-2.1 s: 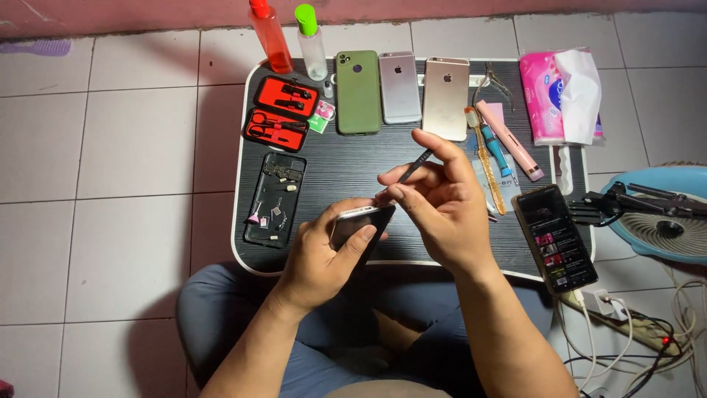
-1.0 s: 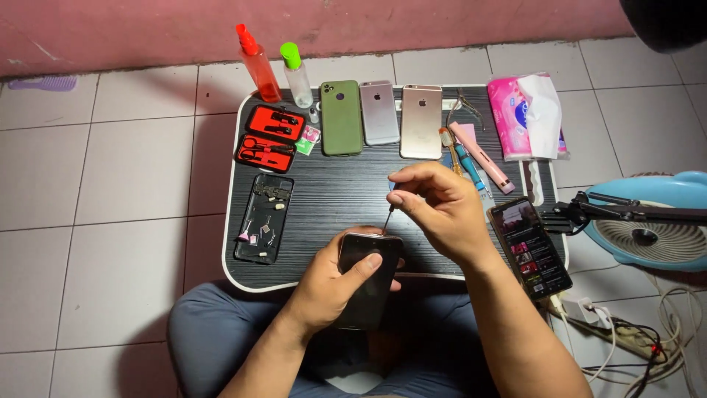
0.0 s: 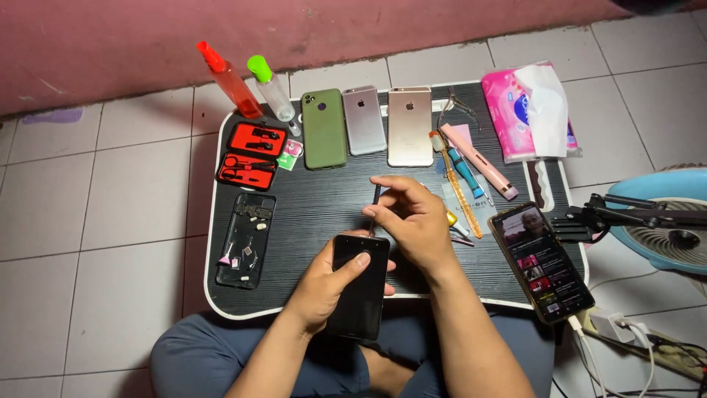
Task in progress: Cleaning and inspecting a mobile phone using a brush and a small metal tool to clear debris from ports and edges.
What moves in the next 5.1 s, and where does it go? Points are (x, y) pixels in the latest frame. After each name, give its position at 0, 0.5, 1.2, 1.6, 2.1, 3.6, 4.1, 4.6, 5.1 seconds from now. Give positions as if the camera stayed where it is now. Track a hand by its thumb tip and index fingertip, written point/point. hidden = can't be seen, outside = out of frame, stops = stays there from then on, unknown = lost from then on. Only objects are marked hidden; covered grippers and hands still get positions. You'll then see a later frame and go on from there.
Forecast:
rose-gold smartphone with black screen: (358, 287) (362, 287) (360, 286) (359, 285) (359, 286) (247, 335) (226, 339) (247, 329) (322, 295)
small black screwdriver: (376, 205) (382, 205) (383, 208) (378, 206) (372, 202) (248, 213) (237, 231) (283, 200) (345, 212)
left hand: (367, 256)/(368, 237) (374, 260)/(376, 241) (372, 261)/(377, 240) (370, 259)/(375, 238) (370, 259)/(375, 238) (241, 307)/(250, 272) (230, 312)/(238, 281) (263, 306)/(258, 276) (330, 279)/(319, 253)
right hand: (367, 210)/(373, 182) (369, 210)/(376, 181) (383, 200)/(382, 177) (384, 199)/(379, 175) (372, 209)/(372, 173) (241, 223)/(243, 194) (239, 237)/(231, 215) (276, 208)/(288, 175) (338, 222)/(354, 186)

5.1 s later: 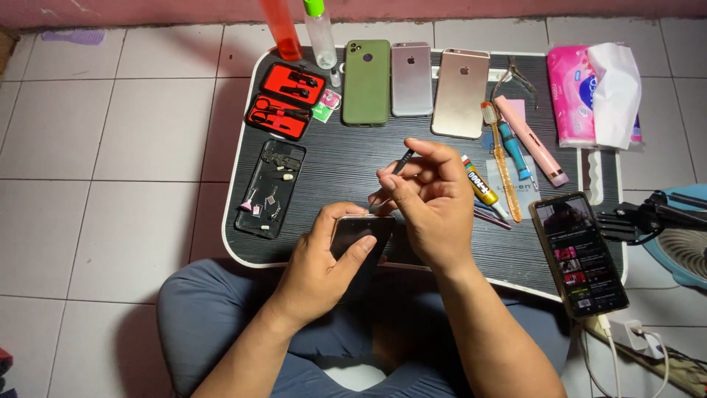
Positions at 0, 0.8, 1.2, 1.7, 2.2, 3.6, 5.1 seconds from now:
rose-gold smartphone with black screen: (359, 254) (376, 253) (395, 256) (394, 253) (396, 254) (406, 237) (405, 230)
small black screwdriver: (397, 170) (400, 178) (415, 170) (413, 170) (410, 172) (447, 189) (452, 209)
left hand: (370, 238)/(361, 210) (386, 241)/(378, 210) (411, 220)/(405, 194) (410, 214)/(407, 194) (406, 213)/(405, 199) (411, 223)/(416, 212) (414, 228)/(420, 215)
right hand: (388, 179)/(410, 143) (407, 178)/(409, 147) (421, 165)/(423, 139) (411, 167)/(424, 140) (413, 166)/(414, 139) (441, 202)/(465, 168) (439, 221)/(474, 197)

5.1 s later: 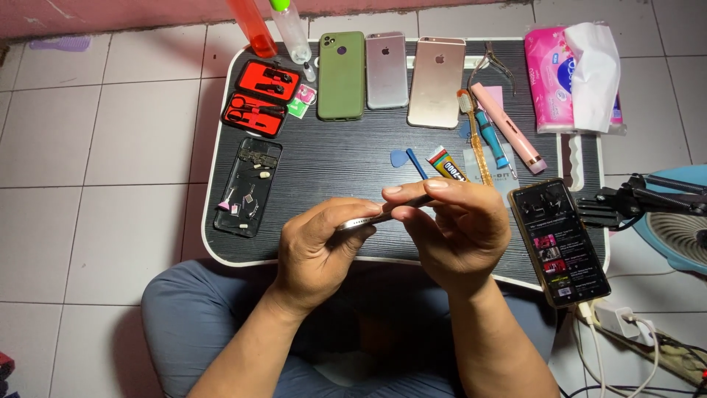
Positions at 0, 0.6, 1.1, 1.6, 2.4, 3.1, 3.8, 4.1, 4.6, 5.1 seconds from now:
rose-gold smartphone with black screen: (365, 227) (318, 240) (312, 252) (312, 252) (313, 251) (284, 296) (267, 312) (265, 310) (329, 240) (292, 234)
small black screwdriver: (411, 203) (377, 219) (360, 223) (353, 227) (355, 222) (342, 176) (258, 106) (250, 113) stops
left hand: (373, 224)/(379, 211) (335, 245)/(338, 241) (326, 244)/(332, 241) (327, 245)/(333, 239) (328, 243)/(334, 237) (283, 251)/(291, 223) (251, 264)/(256, 254) (248, 264)/(248, 248) (317, 208)/(333, 190) (288, 223)/(311, 208)
right hand: (399, 216)/(431, 191) (360, 219)/(372, 215) (361, 210)/(381, 229) (356, 221)/(363, 220) (355, 214)/(376, 222) (346, 184)/(343, 176) (268, 110)/(267, 103) (257, 126)/(270, 112) (354, 239)/(355, 221) (472, 164)/(484, 167)

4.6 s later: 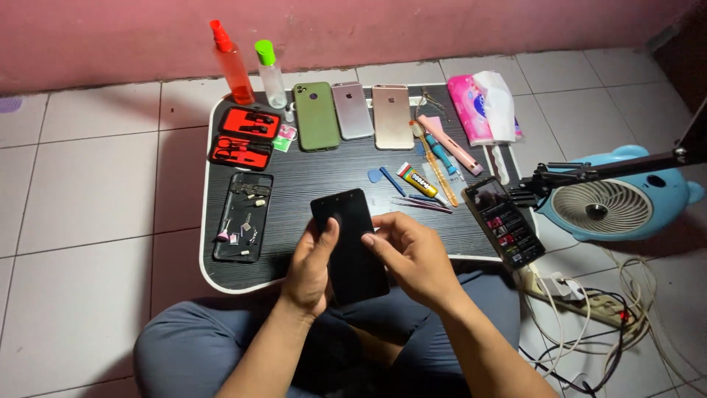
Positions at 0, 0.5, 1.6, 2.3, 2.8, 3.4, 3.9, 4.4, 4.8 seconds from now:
rose-gold smartphone with black screen: (350, 245) (315, 247) (311, 256) (307, 246) (309, 243) (308, 243) (304, 247) (308, 244) (313, 248)
orange toothbrush: (435, 163) (431, 158) (366, 240) (378, 239) (382, 236) (357, 253) (371, 231) (345, 264) (356, 264)
left hand: (340, 217)/(346, 204) (313, 236)/(327, 222) (321, 252)/(319, 227) (313, 247)/(310, 217) (315, 247)/(311, 217) (315, 246)/(313, 217) (314, 249)/(308, 219) (315, 250)/(315, 216) (322, 252)/(324, 223)
right hand: (371, 240)/(367, 226) (440, 176)/(447, 178) (387, 267)/(374, 250) (399, 265)/(390, 249) (404, 270)/(397, 247) (380, 282)/(363, 260) (396, 260)/(379, 240) (374, 293)/(351, 270) (387, 296)/(364, 273)

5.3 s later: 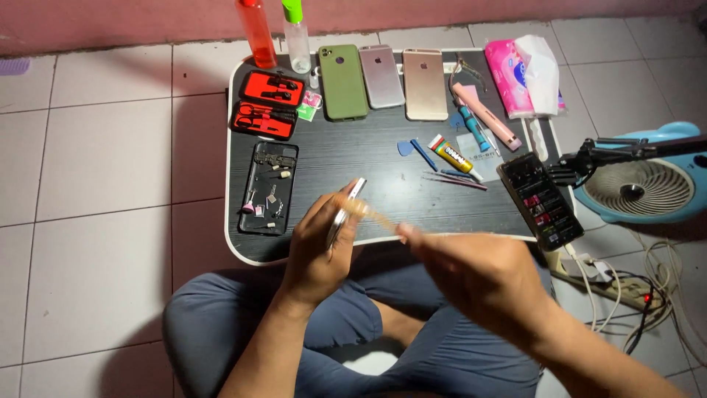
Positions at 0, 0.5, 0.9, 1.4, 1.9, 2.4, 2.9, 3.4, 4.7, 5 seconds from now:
rose-gold smartphone with black screen: (346, 213) (347, 218) (347, 212) (317, 220) (317, 221) (316, 220) (332, 190) (338, 161) (347, 173) (350, 176)
orange toothbrush: (393, 227) (407, 203) (400, 222) (463, 138) (435, 133) stops
thin metal pick tool: hidden hidden hidden hidden hidden hidden (464, 127) (398, 155) (404, 154) (406, 156)
left hand: (355, 214)/(361, 212) (356, 216)/(362, 199) (359, 212)/(362, 190) (333, 224)/(332, 188) (330, 224)/(331, 195) (327, 225)/(326, 196) (343, 195)/(341, 162) (321, 156)/(343, 131) (342, 158)/(365, 146) (345, 162)/(368, 151)
right hand: (423, 254)/(406, 232) (435, 230)/(417, 211) (423, 251)/(408, 231) (474, 153)/(479, 147) (490, 131)/(494, 132) (491, 137)/(500, 140) (500, 140)/(497, 138) (461, 160)/(443, 163) (461, 142)/(445, 149) (460, 138)/(447, 149)

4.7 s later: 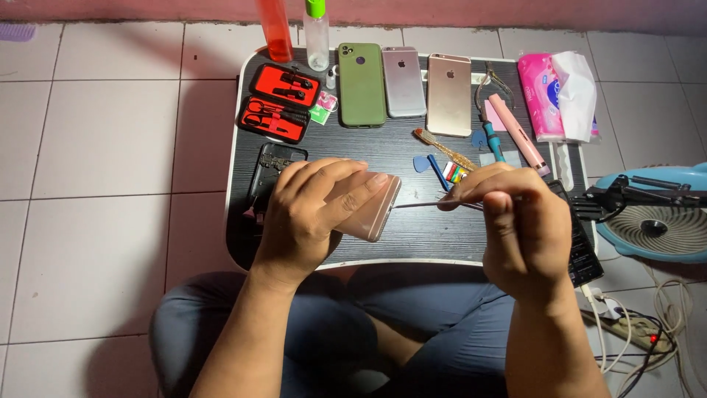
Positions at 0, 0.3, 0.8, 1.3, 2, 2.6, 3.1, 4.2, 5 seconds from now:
rose-gold smartphone with black screen: (359, 205) (361, 208) (362, 208) (360, 203) (360, 203) (361, 205) (361, 205) (379, 223) (353, 227)
thin metal pick tool: (429, 203) (430, 206) (431, 216) (443, 210) (427, 224) (431, 222) (439, 202) (517, 173) (517, 173)
left hand: (355, 186)/(382, 179) (357, 190)/(385, 184) (362, 192)/(387, 185) (361, 190)/(381, 180) (355, 196)/(379, 176) (357, 198)/(379, 178) (358, 195)/(380, 178) (394, 246)/(398, 235) (302, 200)/(351, 169)
right hand: (496, 197)/(475, 198) (497, 193)/(477, 198) (485, 212)/(464, 216) (515, 205)/(487, 205) (504, 223)/(476, 222) (502, 223)/(472, 222) (512, 208)/(486, 205) (485, 182)/(458, 181) (423, 208)/(424, 185)

